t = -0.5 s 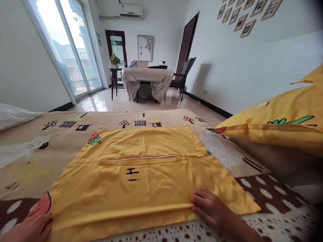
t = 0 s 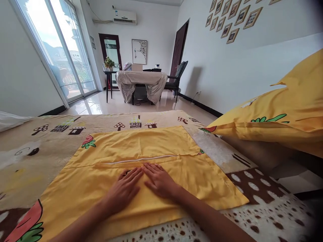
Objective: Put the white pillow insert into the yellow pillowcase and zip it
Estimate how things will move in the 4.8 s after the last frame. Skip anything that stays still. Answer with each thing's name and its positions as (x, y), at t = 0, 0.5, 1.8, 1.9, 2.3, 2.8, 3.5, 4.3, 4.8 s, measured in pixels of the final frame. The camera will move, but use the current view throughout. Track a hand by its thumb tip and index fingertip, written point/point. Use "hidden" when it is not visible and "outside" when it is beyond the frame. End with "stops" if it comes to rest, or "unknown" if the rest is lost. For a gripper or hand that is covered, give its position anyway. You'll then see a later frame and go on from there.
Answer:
left hand: (136, 186)/(142, 172) (65, 199)/(77, 184) (59, 202)/(70, 188) (84, 195)/(95, 177) (138, 182)/(141, 169) (119, 183)/(120, 170) (69, 190)/(70, 177) (135, 146)/(133, 140) (119, 137)/(115, 134)
right hand: (146, 180)/(142, 166) (193, 169)/(192, 159) (196, 173)/(194, 163) (186, 174)/(181, 164) (140, 186)/(134, 174) (158, 182)/(158, 168) (198, 175)/(198, 165) (135, 147)/(135, 141) (149, 135)/(151, 130)

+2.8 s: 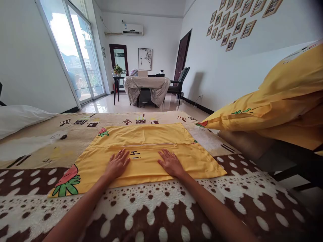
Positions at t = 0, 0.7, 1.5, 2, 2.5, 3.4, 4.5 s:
yellow pillowcase: (144, 153) (145, 153) (146, 163) (144, 167) (145, 165) (145, 165) (147, 162)
left hand: (128, 159)/(128, 152) (93, 161)/(92, 154) (140, 136)/(138, 132) (127, 130)/(124, 128) (108, 129)/(109, 126) (114, 134)/(113, 131) (132, 138)/(131, 133)
right hand: (158, 160)/(159, 152) (191, 159)/(192, 152) (141, 137)/(140, 134) (152, 129)/(154, 126) (173, 128)/(175, 125) (168, 130)/(169, 127) (154, 136)/(156, 131)

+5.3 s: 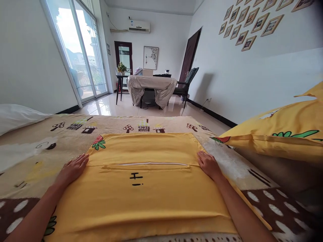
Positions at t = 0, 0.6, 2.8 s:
left hand: (86, 161)/(88, 155) (142, 161)/(145, 156) outside
right hand: (198, 158)/(194, 153) (153, 180)/(151, 170) unknown

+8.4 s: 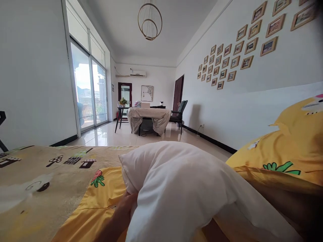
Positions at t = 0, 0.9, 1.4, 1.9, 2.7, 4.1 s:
white pillow insert: (187, 188) (168, 188) (171, 189) (170, 194) (169, 190) (167, 208)
left hand: (144, 194)/(145, 187) (122, 175)/(126, 175) (122, 185)/(120, 184) (116, 181)/(116, 181) (116, 178)/(113, 179) (137, 187)/(133, 197)

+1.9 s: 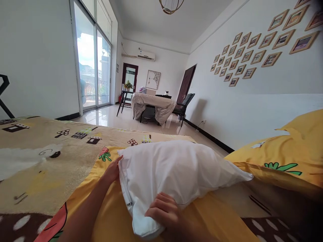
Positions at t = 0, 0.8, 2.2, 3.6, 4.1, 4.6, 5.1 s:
white pillow insert: (177, 175) (178, 171) (181, 184) (183, 172) (189, 175) (188, 177) (193, 181)
left hand: (124, 158)/(124, 158) (124, 155)/(122, 156) (153, 165)/(147, 172) (152, 181)/(143, 184) (161, 195)/(171, 194) (148, 176)/(139, 188) (157, 208)/(155, 218)
right hand: (153, 218)/(147, 220) (165, 191)/(160, 193) (153, 157)/(152, 161) (170, 140)/(170, 145) (172, 145)/(173, 151) (178, 147)/(177, 152) (185, 162)/(182, 163)

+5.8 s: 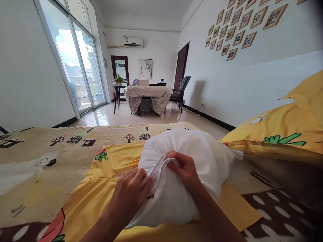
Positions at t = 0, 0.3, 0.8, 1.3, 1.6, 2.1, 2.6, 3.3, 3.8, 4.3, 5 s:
white pillow insert: (184, 173) (185, 173) (185, 174) (182, 175) (182, 175) (182, 175) (181, 175) (179, 169) (172, 166) (166, 150) (162, 161)
left hand: (148, 177)/(145, 184) (146, 183)/(144, 191) (149, 188)/(137, 200) (148, 174)/(149, 178) (150, 174)/(149, 181) (151, 174)/(149, 181) (147, 174)/(149, 179) (140, 168)/(138, 174) (137, 165)/(138, 167) (127, 162)/(126, 164) (126, 178)/(121, 182)
right hand: (167, 162)/(166, 163) (166, 161)/(166, 162) (162, 162)/(163, 155) (152, 172)/(151, 165) (152, 173)/(151, 165) (151, 174)/(150, 165) (148, 178)/(144, 167) (147, 144)/(150, 150) (142, 140)/(143, 145) (156, 114)/(155, 118) (149, 126)/(150, 130)

